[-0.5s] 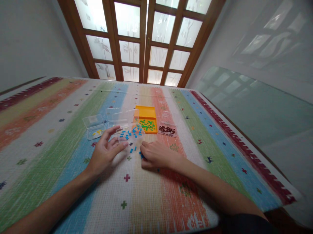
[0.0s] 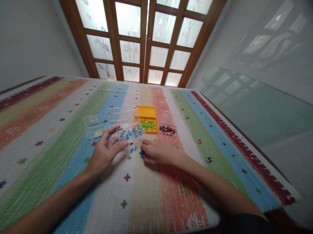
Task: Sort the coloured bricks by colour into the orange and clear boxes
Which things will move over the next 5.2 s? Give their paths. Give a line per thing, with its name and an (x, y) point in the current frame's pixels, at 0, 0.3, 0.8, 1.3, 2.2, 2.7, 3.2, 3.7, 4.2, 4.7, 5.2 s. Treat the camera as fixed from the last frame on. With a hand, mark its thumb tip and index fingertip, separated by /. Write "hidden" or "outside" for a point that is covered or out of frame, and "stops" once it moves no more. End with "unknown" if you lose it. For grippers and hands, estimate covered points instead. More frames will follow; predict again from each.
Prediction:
clear box of blue bricks: (131, 133) (131, 133) (131, 134) (132, 134) (142, 148) (141, 148) (138, 144) (133, 135) (132, 135) (134, 139) (141, 148)
small blue brick: hidden hidden hidden hidden hidden hidden (140, 153) (140, 153) (141, 151) (143, 142) (143, 142)
left hand: (127, 140)/(121, 128) (128, 140)/(121, 128) (128, 140)/(121, 128) (129, 141)/(122, 129) (141, 158)/(136, 140) (142, 159)/(137, 140) (138, 152)/(132, 136) (130, 142)/(122, 129) (129, 142)/(122, 128) (133, 146)/(126, 131) (140, 156)/(135, 139)
right hand: (145, 157)/(144, 153) (145, 156)/(143, 154) (144, 158)/(144, 154) (145, 160)/(141, 157) (144, 155)/(140, 152) (139, 153)/(137, 153) (143, 153)/(147, 154) (148, 157)/(149, 159) (141, 154)/(142, 154) (145, 145)/(143, 145) (145, 143)/(144, 144)

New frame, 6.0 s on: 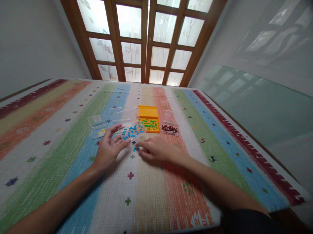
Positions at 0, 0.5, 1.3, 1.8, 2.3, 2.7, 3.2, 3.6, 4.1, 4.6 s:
clear box of blue bricks: (133, 132) (134, 133) (131, 130) (132, 130) (131, 130) (131, 130) (132, 130) (132, 130) (143, 149) (145, 147)
small blue brick: (134, 150) (134, 149) (138, 151) (138, 152) (138, 152) (136, 152) (137, 152) (138, 151) (140, 146) hidden
left hand: (130, 138)/(121, 126) (132, 139)/(123, 127) (129, 137)/(120, 125) (130, 137)/(121, 126) (129, 137)/(120, 125) (130, 137)/(121, 125) (129, 137)/(121, 125) (129, 137)/(121, 125) (145, 156)/(139, 139) (144, 155)/(138, 138)
right hand: (141, 151)/(138, 150) (135, 150)/(134, 148) (141, 150)/(137, 152) (140, 147)/(140, 149) (140, 149)/(139, 150) (138, 154)/(136, 154) (140, 152)/(139, 155) (140, 150)/(139, 152) (143, 148)/(140, 149) (148, 146)/(142, 147)

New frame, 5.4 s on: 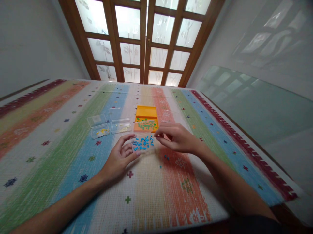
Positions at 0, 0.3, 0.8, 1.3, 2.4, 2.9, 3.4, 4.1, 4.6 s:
clear box of blue bricks: (143, 144) (143, 143) (146, 143) (146, 144) (146, 144) (147, 147) stops
small blue brick: (166, 157) (166, 157) (166, 156) (163, 144) hidden hidden hidden hidden hidden
tiny light blue brick: (161, 167) (161, 167) (161, 167) (161, 167) (161, 167) (153, 147) hidden hidden hidden
left hand: (141, 152)/(135, 137) (140, 150)/(134, 136) (143, 150)/(136, 136) (143, 151)/(137, 137) (143, 152)/(137, 137) (145, 155)/(138, 139) (145, 157)/(139, 140) stops
right hand: (158, 138)/(156, 141) (169, 160)/(167, 157) (166, 155)/(164, 157) (163, 146)/(161, 146) (166, 168)/(163, 172) (154, 150)/(153, 151) (154, 144)/(152, 145) (153, 145)/(154, 147) (154, 144)/(152, 145)

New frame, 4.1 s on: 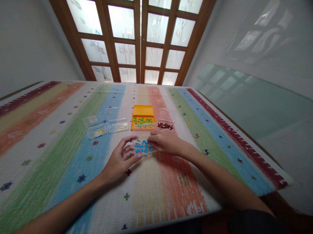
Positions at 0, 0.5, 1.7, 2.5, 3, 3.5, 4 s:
left hand: (143, 155)/(137, 139) (142, 154)/(137, 139) (142, 154)/(136, 138) (142, 154)/(137, 138) (140, 151)/(134, 135) (139, 149)/(131, 133) (140, 151)/(130, 132)
right hand: (150, 143)/(151, 145) (151, 142)/(149, 143) (149, 143)/(147, 144) (147, 140)/(147, 141) (160, 138)/(163, 129) (152, 154)/(156, 127) (153, 155)/(159, 123)

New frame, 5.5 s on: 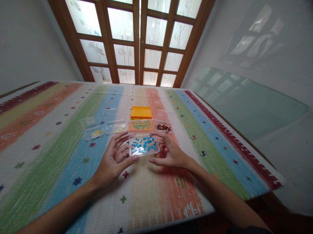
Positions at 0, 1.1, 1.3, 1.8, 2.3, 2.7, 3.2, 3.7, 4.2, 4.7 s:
clear box of blue bricks: (144, 145) (143, 144) (142, 143) (142, 143) (142, 143) (145, 144) (154, 149) (186, 134) (185, 133) (183, 132)
left hand: (138, 155)/(129, 134) (136, 153)/(129, 133) (136, 152)/(129, 138) (136, 152)/(132, 142) (136, 154)/(136, 146) (137, 156)/(137, 149) (140, 160)/(135, 136) (137, 161)/(129, 170) (137, 162)/(129, 170) (137, 159)/(129, 168)
right hand: (149, 163)/(150, 135) (153, 159)/(152, 133) (152, 161)/(152, 134) (148, 155)/(144, 144) (148, 155)/(143, 144) (148, 158)/(150, 132) (157, 162)/(155, 138) (186, 141)/(187, 128) (184, 141)/(184, 127) (178, 139)/(180, 118)

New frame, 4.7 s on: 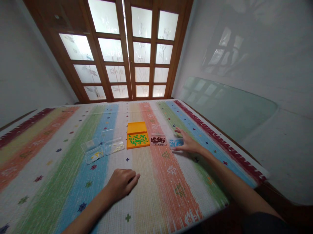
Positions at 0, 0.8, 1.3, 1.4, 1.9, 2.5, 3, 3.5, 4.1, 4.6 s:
clear box of brown bricks: (158, 140) (157, 141) (160, 138) (159, 139) (150, 148) (147, 150) (145, 151) (146, 150) (147, 153) (149, 154)
left hand: (138, 175)/(131, 185) (138, 173)/(130, 184) (138, 166)/(135, 167) (139, 162)/(135, 149) (149, 163)/(139, 137) (148, 161)/(137, 146) (147, 163)/(138, 149) (147, 163)/(138, 152) (149, 165)/(141, 153) (148, 164)/(142, 152)
right hand: (173, 149)/(172, 129) (161, 147)/(161, 121) (164, 145)/(166, 117) (164, 147)/(166, 115) (158, 159)/(159, 125) (153, 161)/(154, 144) (154, 160)/(154, 150) (155, 158)/(152, 151) (152, 162)/(146, 157) (153, 165)/(150, 147)

